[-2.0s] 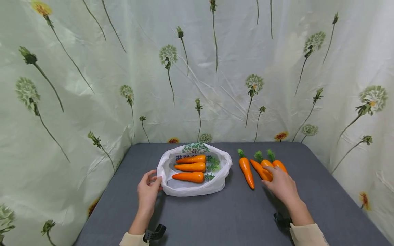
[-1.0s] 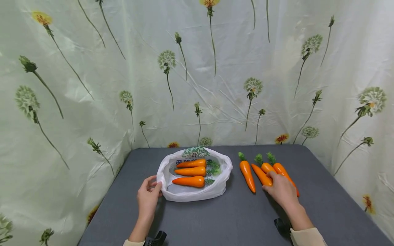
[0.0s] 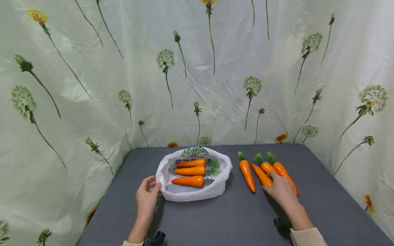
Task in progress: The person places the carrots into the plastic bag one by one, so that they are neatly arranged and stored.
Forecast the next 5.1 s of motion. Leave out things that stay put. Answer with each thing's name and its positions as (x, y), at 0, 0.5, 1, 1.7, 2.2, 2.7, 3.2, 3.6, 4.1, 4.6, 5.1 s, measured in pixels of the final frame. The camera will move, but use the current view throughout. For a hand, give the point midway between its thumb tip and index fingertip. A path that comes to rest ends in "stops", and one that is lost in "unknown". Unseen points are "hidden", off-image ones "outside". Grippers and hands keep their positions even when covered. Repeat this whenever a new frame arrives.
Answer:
orange toy carrot: (262, 176) (262, 176) (263, 176) (264, 174) (260, 169) (251, 159) (235, 155) (218, 149) (198, 148) (183, 160) (179, 165)
right hand: (265, 183) (265, 182) (265, 183) (267, 180) (263, 176) (254, 166) (237, 161) (220, 158) (200, 157) (186, 169) (182, 171)

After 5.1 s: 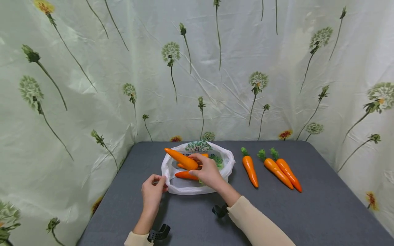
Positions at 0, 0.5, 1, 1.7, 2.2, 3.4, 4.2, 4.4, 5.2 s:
orange toy carrot: (183, 159) (183, 173) (187, 180) (186, 182) (187, 183) (195, 182) stops
right hand: (186, 166) (188, 175) (195, 183) (191, 184) (196, 185) (208, 179) (212, 164) (220, 159) (244, 162)

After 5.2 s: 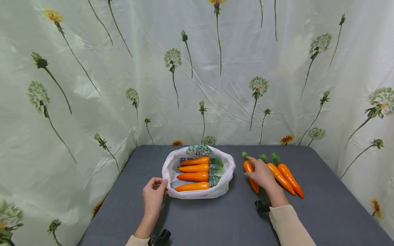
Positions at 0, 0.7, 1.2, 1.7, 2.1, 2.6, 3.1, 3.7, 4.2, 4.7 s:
orange toy carrot: (251, 174) (250, 174) (252, 176) (255, 169) (252, 161) (238, 157) (222, 161) (208, 168) (195, 170) (194, 175)
right hand: (245, 166) (247, 170) (249, 172) (253, 165) (249, 157) (236, 156) (219, 161) (205, 169) (193, 171) (193, 175)

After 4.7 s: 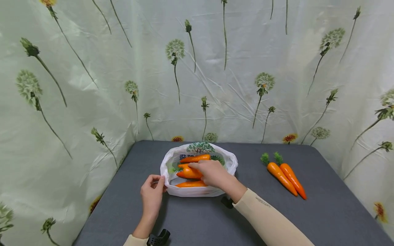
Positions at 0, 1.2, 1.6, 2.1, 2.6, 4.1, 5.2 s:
right hand: (193, 174) (198, 169) (223, 160) (252, 161) (269, 167) (268, 175) (267, 171)

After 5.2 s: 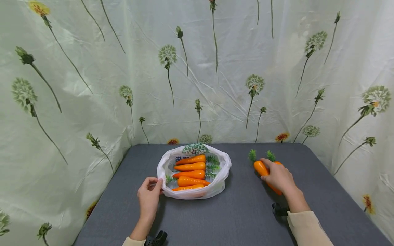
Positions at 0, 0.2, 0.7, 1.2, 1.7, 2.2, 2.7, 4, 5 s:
orange toy carrot: (266, 175) (265, 173) (263, 170) (258, 164) (248, 155) (233, 150) (213, 149) (189, 168) (188, 167)
right hand: (260, 170) (260, 169) (257, 164) (253, 160) (244, 153) (228, 148) (208, 149) (185, 167) (185, 165)

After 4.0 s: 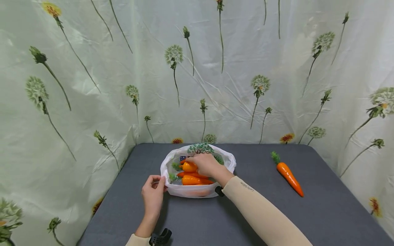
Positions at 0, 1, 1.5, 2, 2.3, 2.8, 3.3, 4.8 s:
right hand: (189, 166) (189, 164) (202, 158) (228, 156) (246, 157) (268, 160) (276, 163) (283, 172)

